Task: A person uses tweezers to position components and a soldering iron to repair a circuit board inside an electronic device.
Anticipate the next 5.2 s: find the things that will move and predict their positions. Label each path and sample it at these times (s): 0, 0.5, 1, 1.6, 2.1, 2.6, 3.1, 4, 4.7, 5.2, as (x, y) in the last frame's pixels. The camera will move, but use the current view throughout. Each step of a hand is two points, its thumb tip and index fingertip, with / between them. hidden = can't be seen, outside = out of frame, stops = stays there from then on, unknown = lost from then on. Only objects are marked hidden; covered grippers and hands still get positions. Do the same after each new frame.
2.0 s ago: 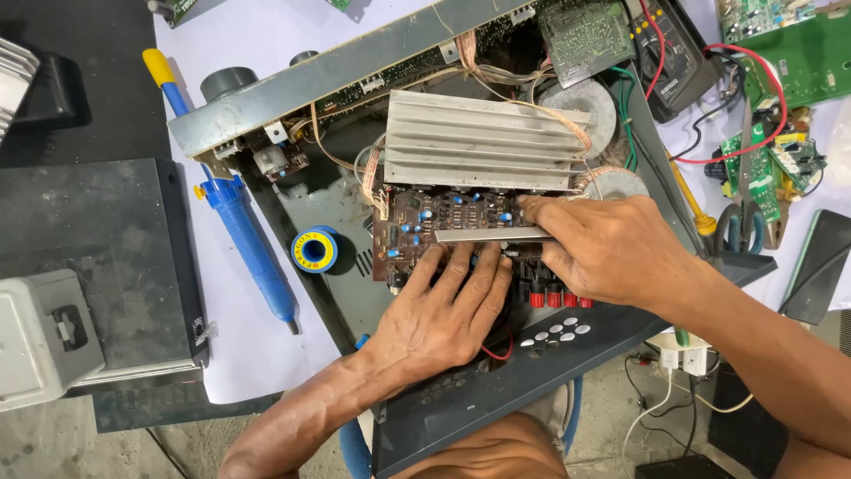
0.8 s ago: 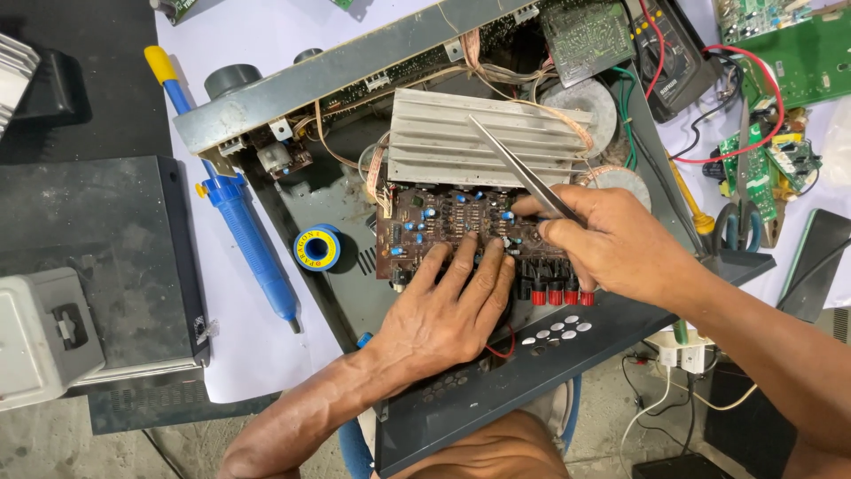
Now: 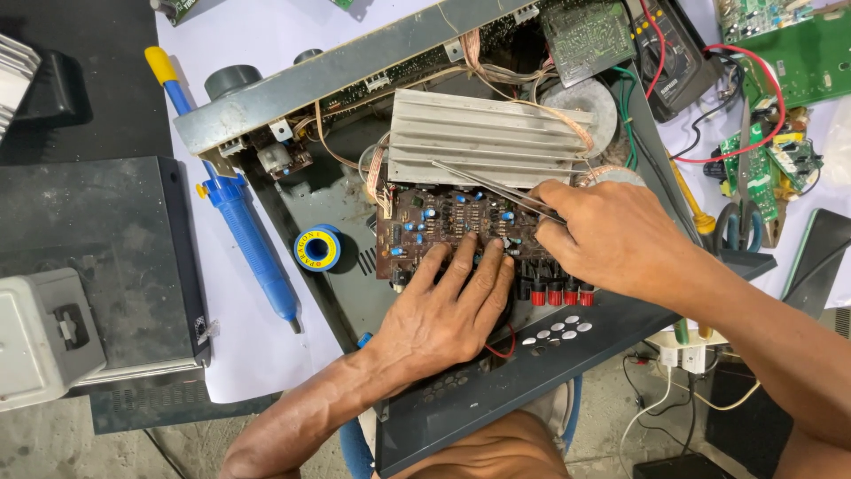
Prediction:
long metal tweezers: (516, 197) (522, 220) (518, 234) (516, 230) (518, 232) (568, 191) (525, 133) (516, 123) (517, 119) (516, 116)
right hand: (552, 223)/(541, 201) (556, 218)/(533, 205) (552, 224)/(531, 212) (548, 227)/(533, 210) (543, 220)/(536, 213) (557, 188)/(559, 183) (531, 199)/(556, 142) stops

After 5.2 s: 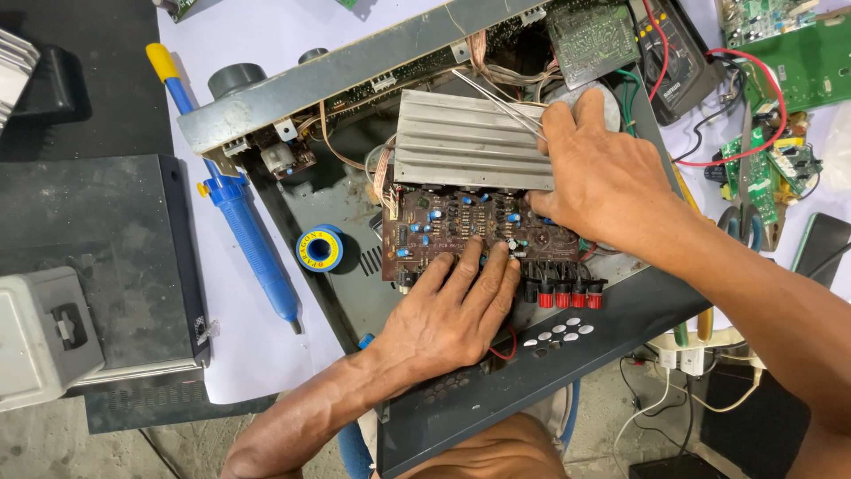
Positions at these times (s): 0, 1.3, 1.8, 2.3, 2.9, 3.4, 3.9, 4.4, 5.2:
long metal tweezers: (521, 120) (520, 121) (518, 123) (572, 140) (521, 245) (521, 252) (522, 259) (524, 255) (602, 206)
right hand: (530, 202)/(558, 146) (532, 202)/(557, 147) (532, 201)/(556, 147) (570, 177)/(578, 163) (559, 234)/(531, 201) (568, 228)/(540, 211) (558, 224)/(535, 211) (560, 233)/(531, 206) (603, 218)/(564, 188)

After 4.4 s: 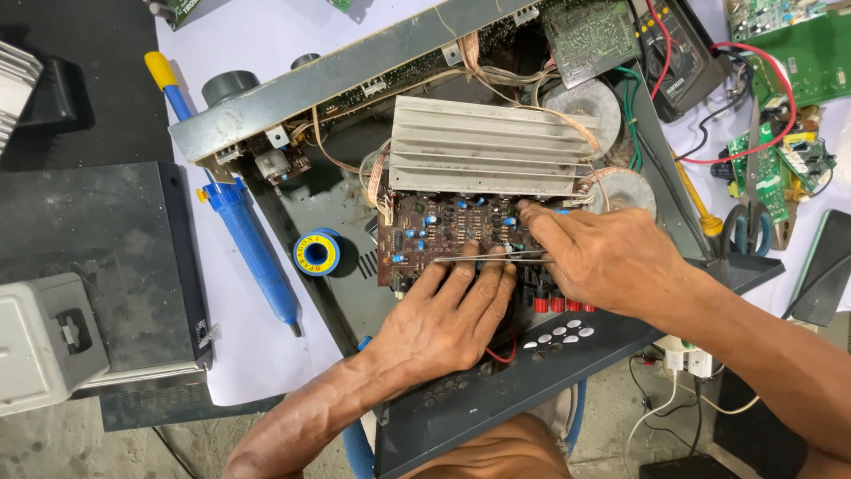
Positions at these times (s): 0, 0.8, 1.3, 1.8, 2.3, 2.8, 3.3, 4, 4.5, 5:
long metal tweezers: (521, 257) (600, 206) (625, 190) (538, 149) (598, 151) outside outside outside outside (751, 162)
brown circuit board with aluminium heatsink: (487, 198) (492, 199) (498, 211) (498, 207) (523, 219) (670, 236) (763, 241) (749, 202) (742, 202) (710, 216)
left hand: (498, 297)/(511, 267) (498, 300)/(516, 270) (492, 302)/(512, 273) (405, 233)/(385, 226) (448, 260)/(422, 237) (626, 282)/(593, 256) (795, 326)/(845, 267) (554, 239)/(627, 201) (566, 238)/(636, 197) (761, 395)/(666, 199)
right hand: (558, 234)/(528, 207) (602, 218)/(561, 189) (625, 222)/(637, 204) (523, 190)/(546, 109) (568, 197)/(595, 116) (735, 171)/(692, 178) (783, 272)/(781, 191) outside/(840, 158) outside/(836, 162) (665, 282)/(653, 172)

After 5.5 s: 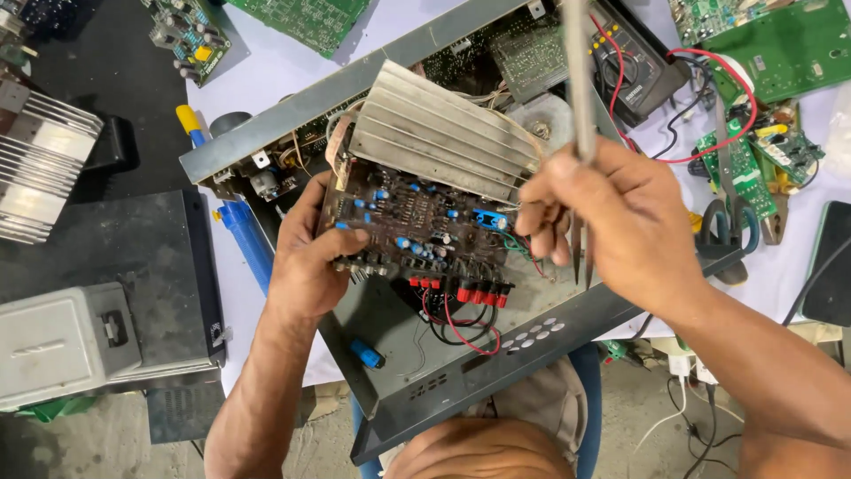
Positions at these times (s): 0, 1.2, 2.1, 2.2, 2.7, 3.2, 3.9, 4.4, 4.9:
long metal tweezers: (582, 126) (609, 263) (481, 245) (481, 243) (481, 237) (498, 179) (625, 130) (572, 265) (573, 265)
left hand: (362, 237)/(357, 187) (349, 216)/(349, 156) (353, 220)/(353, 164) (352, 221)/(354, 165) (355, 219)/(355, 163) (350, 215)/(352, 161) stops
right hand: (555, 173)/(523, 191) (537, 267)/(531, 252) (497, 239)/(496, 242) (497, 238)/(497, 241) (484, 242)/(490, 222) (495, 209)/(491, 212) (574, 186)/(544, 193) (508, 271)/(526, 250) (505, 259)/(519, 242)

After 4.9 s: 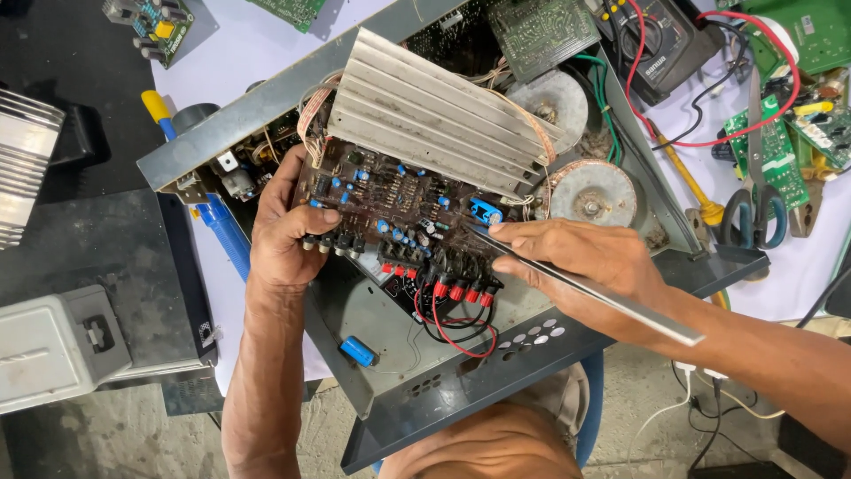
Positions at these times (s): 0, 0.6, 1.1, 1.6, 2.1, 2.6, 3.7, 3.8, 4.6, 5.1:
long metal tweezers: (577, 283) (581, 291) (572, 301) (569, 292) (497, 237) (474, 241) (476, 238) (477, 237) (477, 238) (485, 225)
right hand: (500, 273)/(516, 256) (504, 295)/(515, 271) (502, 301)/(505, 277) (497, 294)/(496, 261) (502, 245)/(497, 238) (479, 243)/(479, 239) (479, 241)/(477, 235) (478, 240)/(478, 238) (478, 242)/(475, 230) (482, 246)/(484, 238)

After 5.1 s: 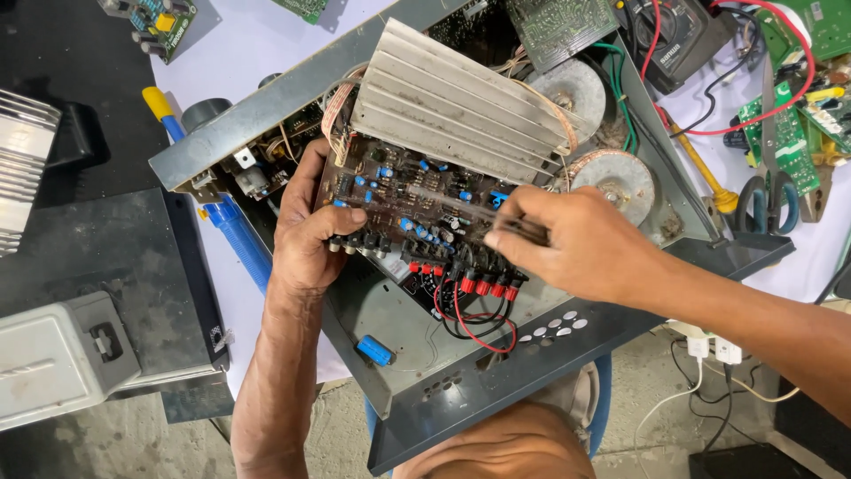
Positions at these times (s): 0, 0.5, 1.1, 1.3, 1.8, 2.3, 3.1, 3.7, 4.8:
long metal tweezers: (505, 222) (482, 217) (475, 214) (479, 207) (473, 227) (477, 236) (538, 246) (579, 274) (826, 150)
brown circuit board with aluminium heatsink: (448, 165) (446, 169) (446, 168) (447, 168) (446, 168) (448, 167) (486, 180) (529, 169) (726, 128)
left hand: (361, 224)/(354, 159) (359, 222)/(351, 156) (360, 221)/(349, 155) (360, 222)/(352, 154) (361, 224)/(353, 155) (365, 223)/(351, 157) (403, 249)/(384, 177) (492, 190)/(468, 121) (790, 178)/outside
right hand: (503, 244)/(504, 236) (483, 228)/(495, 224) (478, 235)/(490, 214) (481, 222)/(490, 208) (484, 227)/(482, 231) (483, 236)/(489, 240) (531, 262)/(535, 246) (545, 300)/(558, 229) (713, 225)/(727, 205)

